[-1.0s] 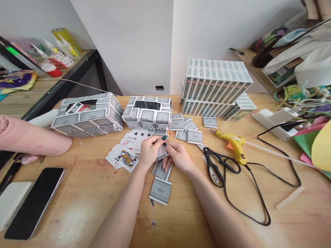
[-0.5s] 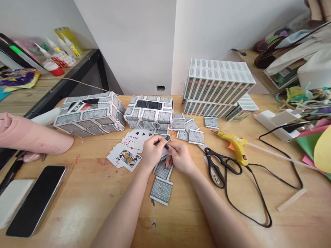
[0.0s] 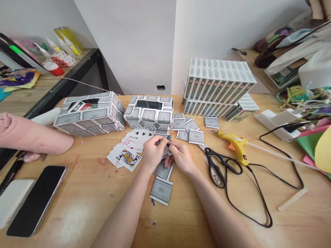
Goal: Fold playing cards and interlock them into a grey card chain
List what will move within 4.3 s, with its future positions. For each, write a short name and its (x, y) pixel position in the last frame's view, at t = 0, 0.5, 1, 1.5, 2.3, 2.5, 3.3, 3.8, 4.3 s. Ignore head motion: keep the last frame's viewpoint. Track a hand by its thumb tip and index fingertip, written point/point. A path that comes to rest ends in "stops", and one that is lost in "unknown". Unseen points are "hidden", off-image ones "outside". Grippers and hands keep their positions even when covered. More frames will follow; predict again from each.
folded grey card unit: (166, 151) (166, 151) (163, 150) (162, 148) (168, 146) (167, 144) (174, 145) (175, 138) (171, 145)
left hand: (168, 138)/(168, 142) (169, 138)/(169, 143) (167, 137)/(167, 141) (164, 134)/(166, 138) (165, 137)/(159, 148) (166, 136)/(162, 144) (168, 144)/(172, 139) (169, 141)/(171, 136) (167, 141)/(171, 135)
right hand: (167, 146)/(162, 150) (169, 150)/(166, 154) (167, 155)/(160, 151) (165, 149)/(159, 148) (171, 139)/(170, 136) (172, 139)/(172, 137) (177, 137)/(178, 139) (182, 134)/(183, 137) (173, 139)/(170, 136)

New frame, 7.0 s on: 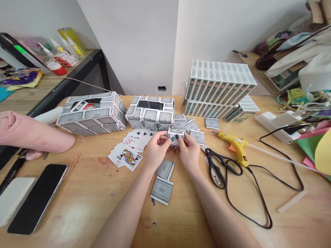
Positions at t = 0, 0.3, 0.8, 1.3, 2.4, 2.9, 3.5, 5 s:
folded grey card unit: (176, 138) (173, 139) (169, 138) (172, 141) (189, 136) (178, 137) (174, 139) (177, 140)
left hand: (171, 139)/(169, 134) (167, 140)/(167, 133) (163, 138)/(163, 126) (166, 139)/(168, 131) (159, 136)/(159, 134) (176, 148)/(173, 147) (171, 148)/(171, 150) (175, 153)/(175, 153)
right hand: (178, 137)/(176, 135) (176, 139)/(173, 138) (174, 140)/(171, 144) (175, 139)/(172, 147) (200, 131)/(184, 127) (185, 134)/(178, 131) (176, 136)/(177, 130) (176, 139)/(179, 131)

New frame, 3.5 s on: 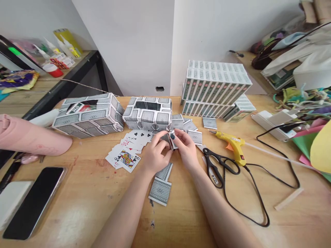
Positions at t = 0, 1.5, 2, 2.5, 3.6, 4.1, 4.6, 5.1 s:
left hand: (169, 149)/(169, 150) (173, 153)/(173, 154) (167, 140)/(167, 142) (167, 139)/(169, 136) (174, 150)/(170, 131) (170, 147)/(168, 130) (168, 146)/(170, 132) (167, 145)/(172, 132)
right hand: (174, 137)/(174, 130) (173, 139)/(177, 131) (164, 146)/(171, 130) (166, 149)/(172, 130) (175, 145)/(175, 132) (174, 145)/(171, 129) (174, 139)/(168, 139) (176, 139)/(174, 147)

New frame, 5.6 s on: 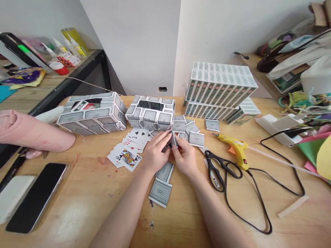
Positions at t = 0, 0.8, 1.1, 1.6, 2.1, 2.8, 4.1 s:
folded grey card unit: (172, 140) (167, 142) (170, 146) (169, 149) (171, 147) (176, 143) (166, 154)
left hand: (167, 146)/(173, 133) (167, 140)/(164, 142) (168, 141)/(167, 149) (167, 139)/(165, 149) (168, 140)/(165, 150) (171, 144)/(164, 154) (141, 133)/(151, 141)
right hand: (174, 146)/(169, 137) (168, 148)/(171, 148) (175, 140)/(178, 151) (173, 145)/(175, 155) (176, 142)/(179, 154) (183, 139)/(184, 150) (188, 134)/(185, 146)

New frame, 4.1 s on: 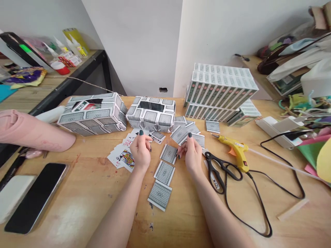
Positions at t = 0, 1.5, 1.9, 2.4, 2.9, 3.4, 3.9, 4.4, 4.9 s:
two of clubs card: (144, 134) (147, 135) (153, 134) (161, 137) (172, 145) (164, 152) (167, 145) stops
three of clubs card: hidden (174, 136) (177, 132) (172, 146) (176, 141) (173, 142) (177, 140) stops
left hand: (142, 134)/(152, 142) (154, 139)/(148, 132) (152, 138)/(153, 133) (154, 143)/(158, 137) (164, 148)/(168, 142) (159, 140)/(160, 130) (163, 139)/(162, 135) stops
right hand: (189, 135)/(185, 147) (179, 138)/(179, 144) (188, 136)/(188, 146) (183, 142)/(176, 145) unknown

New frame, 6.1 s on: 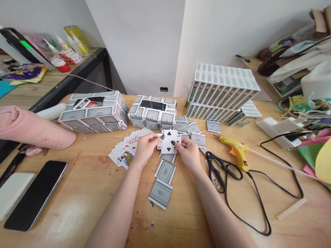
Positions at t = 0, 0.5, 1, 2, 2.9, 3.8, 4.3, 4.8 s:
left hand: (163, 138)/(164, 135) (161, 140)/(164, 137) (160, 140)/(163, 138) (163, 141)/(167, 138) (167, 141)/(168, 139) (169, 139)/(167, 142) (168, 139)/(164, 145) (166, 143)/(168, 138)

